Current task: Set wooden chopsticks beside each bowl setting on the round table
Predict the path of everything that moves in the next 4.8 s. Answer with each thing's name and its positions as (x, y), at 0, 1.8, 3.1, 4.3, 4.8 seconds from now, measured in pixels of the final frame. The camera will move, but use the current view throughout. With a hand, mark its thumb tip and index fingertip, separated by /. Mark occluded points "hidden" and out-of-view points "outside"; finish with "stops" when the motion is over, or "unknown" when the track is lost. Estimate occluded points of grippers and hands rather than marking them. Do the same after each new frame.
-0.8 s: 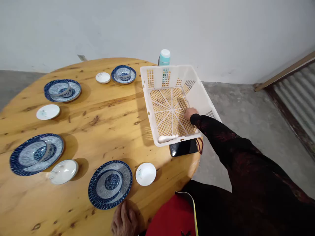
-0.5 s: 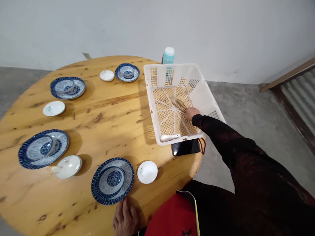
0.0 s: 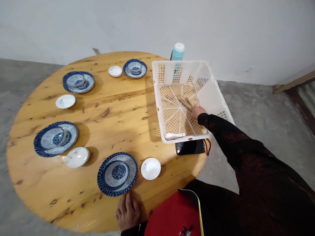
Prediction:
bundle of wooden chopsticks: (188, 105) hidden (175, 184) (137, 193) (131, 191)
left hand: (139, 201)/(131, 191) (135, 200)/(130, 192) (150, 213)/(154, 200) (137, 222)/(143, 212) (134, 218)/(139, 210)

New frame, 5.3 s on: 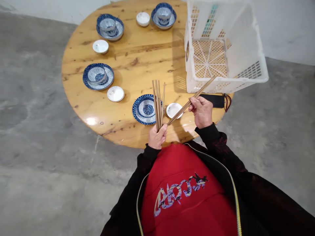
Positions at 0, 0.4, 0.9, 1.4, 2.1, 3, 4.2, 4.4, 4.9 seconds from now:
bundle of wooden chopsticks: (158, 110) (160, 111) (165, 114) (165, 113) (164, 116) (162, 114) (168, 116) (175, 118) (163, 116)
pair of wooden chopsticks: (190, 102) (186, 104) (182, 108) (183, 108) (175, 113) (174, 111) (177, 110) (179, 109) (180, 109)
left hand: (167, 124)/(165, 126) (169, 125)/(167, 126) (170, 130)/(168, 130) (170, 130)/(168, 130) (166, 132)/(165, 131) (165, 131)/(165, 130) (166, 130)/(164, 130) (166, 130)/(164, 131) (162, 130)/(160, 130)
right hand: (191, 96)/(192, 103) (185, 100)/(186, 106) (182, 104)/(183, 110) (181, 105)/(183, 111) (172, 108)/(177, 114) (171, 107)/(174, 113) (173, 109)/(176, 114) (173, 110)/(177, 114) (177, 108)/(178, 113)

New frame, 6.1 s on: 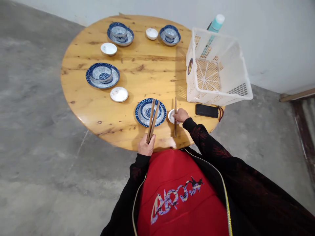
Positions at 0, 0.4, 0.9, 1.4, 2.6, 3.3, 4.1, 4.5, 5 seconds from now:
bundle of wooden chopsticks: (153, 123) (154, 122) (154, 123) (151, 123) (150, 123) (150, 120) (153, 141) (158, 147) (158, 155)
pair of wooden chopsticks: hidden hidden hidden hidden hidden hidden (159, 149) (170, 155) (173, 159)
left hand: (154, 136)/(153, 136) (155, 136)/(154, 136) (156, 136)/(154, 136) (155, 136)/(154, 137) (154, 137)/(154, 138) (154, 134)/(157, 136) (157, 156)/(161, 158) (166, 165)/(165, 163) (168, 173)/(167, 168)

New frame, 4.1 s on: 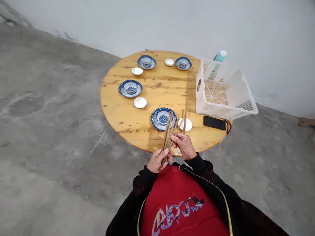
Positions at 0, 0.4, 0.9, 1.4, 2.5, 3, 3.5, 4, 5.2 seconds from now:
bundle of wooden chopsticks: (166, 136) (170, 142) (170, 149) (173, 152) (163, 159) (118, 160) (109, 156) (115, 123) hidden
pair of wooden chopsticks: (171, 144) (180, 149) (182, 153) (186, 151) (175, 153) (127, 155) (115, 153) (121, 120) (140, 102)
left hand: (169, 148)/(172, 154) (176, 157)/(175, 159) (178, 164)/(176, 164) (180, 167)/(179, 167) (169, 175)/(168, 182) (118, 178)/(117, 187) (103, 173)/(107, 176) (111, 134)/(112, 140) unknown
right hand: (171, 136)/(173, 140) (182, 141)/(181, 145) (186, 145)/(182, 147) (189, 145)/(186, 147) (176, 150)/(174, 153) (124, 155)/(129, 158) (107, 154)/(112, 158) (117, 120)/(119, 126) (138, 103)/(139, 106)

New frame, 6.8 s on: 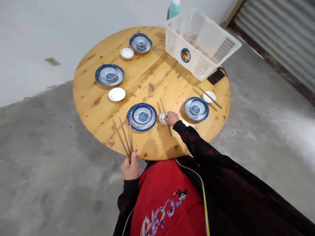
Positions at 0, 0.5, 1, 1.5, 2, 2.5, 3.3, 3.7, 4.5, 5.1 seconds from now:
bundle of wooden chopsticks: (125, 142) (128, 139) (125, 141) (120, 142) (120, 140) (129, 136) (123, 139) (123, 140) (128, 136) (134, 143)
left hand: (135, 152)/(139, 153) (137, 151)/(139, 151) (133, 153)/(138, 154) (129, 154)/(134, 156) (129, 153)/(133, 153) (134, 151)/(139, 151) (128, 152)/(133, 152) (129, 152)/(134, 152) (132, 150)/(140, 149) (138, 158)/(147, 156)
right hand: (166, 118)/(167, 118) (168, 117)/(171, 118) (169, 117)/(171, 120) (166, 118)/(167, 119) (169, 117)/(171, 120) (165, 127)/(165, 127) (167, 117)/(168, 119) (166, 117)/(168, 119) (141, 132)/(143, 134) (139, 140)/(143, 143)

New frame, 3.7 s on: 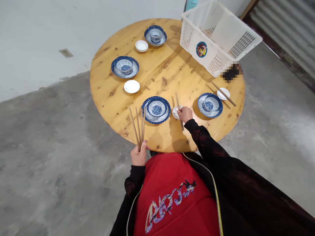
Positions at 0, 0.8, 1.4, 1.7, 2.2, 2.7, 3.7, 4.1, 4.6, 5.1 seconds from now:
bundle of wooden chopsticks: (139, 130) (145, 126) (150, 133) (150, 133) (156, 133) (156, 144) (83, 158) (70, 153) (68, 113) (83, 85)
pair of wooden chopsticks: hidden hidden (160, 129) (164, 126) (169, 126) (164, 132) (102, 152) (93, 145) (100, 106) (118, 90)
left hand: (145, 142)/(148, 143) (150, 140)/(155, 140) (155, 147)/(162, 147) (157, 147)/(161, 148) (166, 148)/(167, 149) (163, 157)/(165, 162) (84, 178)/(92, 170) (67, 169)/(80, 168) (62, 123)/(72, 128) (71, 93)/(75, 102)
right hand: (179, 111)/(180, 114) (159, 122)/(159, 125) (157, 130)/(160, 134) (163, 121)/(163, 125) (169, 123)/(166, 126) (162, 136)/(164, 141) (95, 156)/(102, 159) (87, 145)/(93, 149) (96, 107)/(98, 113) (113, 91)/(112, 96)

